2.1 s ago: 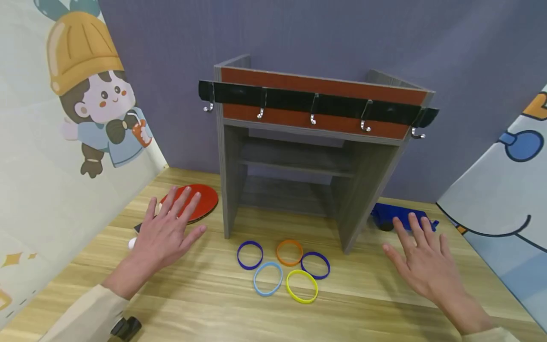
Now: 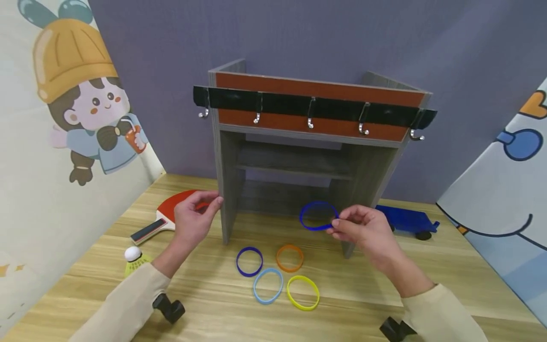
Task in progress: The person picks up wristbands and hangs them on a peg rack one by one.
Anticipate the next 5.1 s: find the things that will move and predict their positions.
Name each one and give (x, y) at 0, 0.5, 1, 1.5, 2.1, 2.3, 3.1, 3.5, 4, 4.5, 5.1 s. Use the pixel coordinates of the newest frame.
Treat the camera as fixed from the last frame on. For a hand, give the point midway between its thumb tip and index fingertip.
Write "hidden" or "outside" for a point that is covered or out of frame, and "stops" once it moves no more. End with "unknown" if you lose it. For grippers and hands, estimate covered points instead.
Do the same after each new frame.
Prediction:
dark blue wristband: (319, 216) (289, 183) (250, 157) (207, 132) stops
right hand: (339, 224) (310, 192) (270, 167) (232, 146) (230, 144) (230, 146) (263, 212) (289, 266) (311, 284) (317, 286) (315, 292)

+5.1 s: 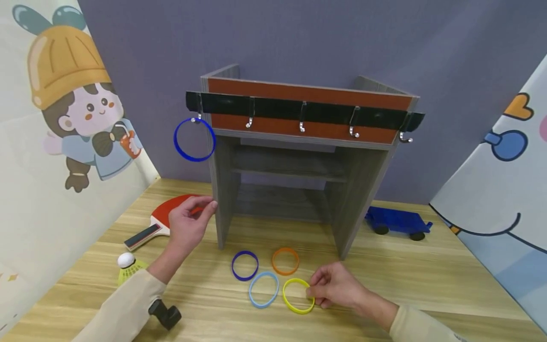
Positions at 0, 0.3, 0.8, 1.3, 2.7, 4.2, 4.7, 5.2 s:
yellow wristband: (298, 295) (298, 296) (302, 297) (311, 290) (302, 201) (259, 137) (258, 142) (248, 144)
right hand: (310, 293) (311, 294) (317, 295) (332, 292) (323, 210) (280, 149) (274, 153) (274, 159)

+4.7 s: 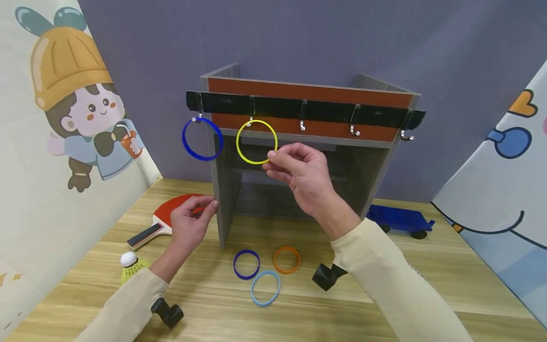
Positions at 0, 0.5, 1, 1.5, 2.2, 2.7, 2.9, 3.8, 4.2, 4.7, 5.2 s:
orange wristband: (286, 259) (286, 259) (286, 259) (286, 259) (286, 259) (286, 259) (286, 259) (287, 261) (288, 263) (293, 266) (298, 254)
right hand: (274, 152) (275, 158) (290, 192) (304, 229) (308, 255) (304, 262) (304, 261) (300, 262) (302, 260) (306, 261) (314, 258)

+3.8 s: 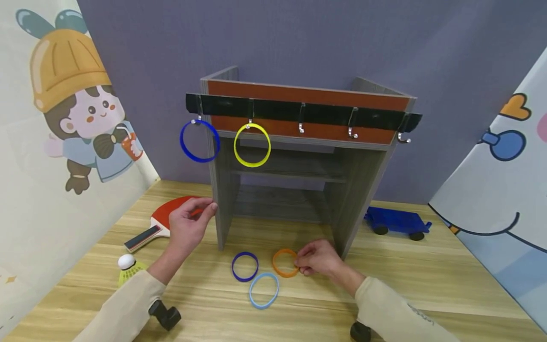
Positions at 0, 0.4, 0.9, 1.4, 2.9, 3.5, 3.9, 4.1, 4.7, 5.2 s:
orange wristband: (285, 262) (287, 264) (292, 267) (296, 255) (321, 188) (316, 154) (311, 146) (309, 144) (302, 147) (296, 149)
right hand: (298, 263) (300, 262) (305, 262) (312, 259) (337, 198) (334, 166) (329, 158) (327, 156) (320, 158) (322, 170)

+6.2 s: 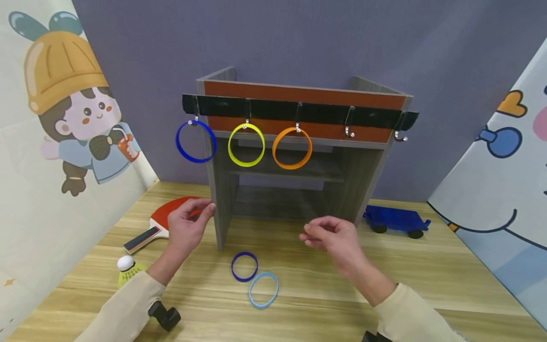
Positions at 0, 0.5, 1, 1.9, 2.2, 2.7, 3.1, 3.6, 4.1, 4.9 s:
light blue wristband: (264, 290) (264, 290) (264, 290) (263, 291) (263, 291) (264, 291) (265, 294) (277, 295) (291, 272) (316, 227)
right hand: (309, 230) (298, 258) (288, 276) (277, 284) (275, 284) (276, 286) (279, 287) (291, 282) (306, 259) (337, 215)

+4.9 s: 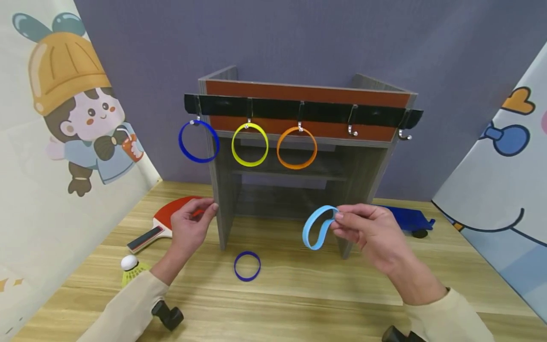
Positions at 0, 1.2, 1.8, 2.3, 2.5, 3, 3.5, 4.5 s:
light blue wristband: (319, 227) (346, 151) (346, 146) (342, 144) (341, 149) (348, 150) stops
right hand: (339, 215) (371, 142) (372, 140) (367, 146) (363, 151) (352, 177) (319, 216) (281, 260)

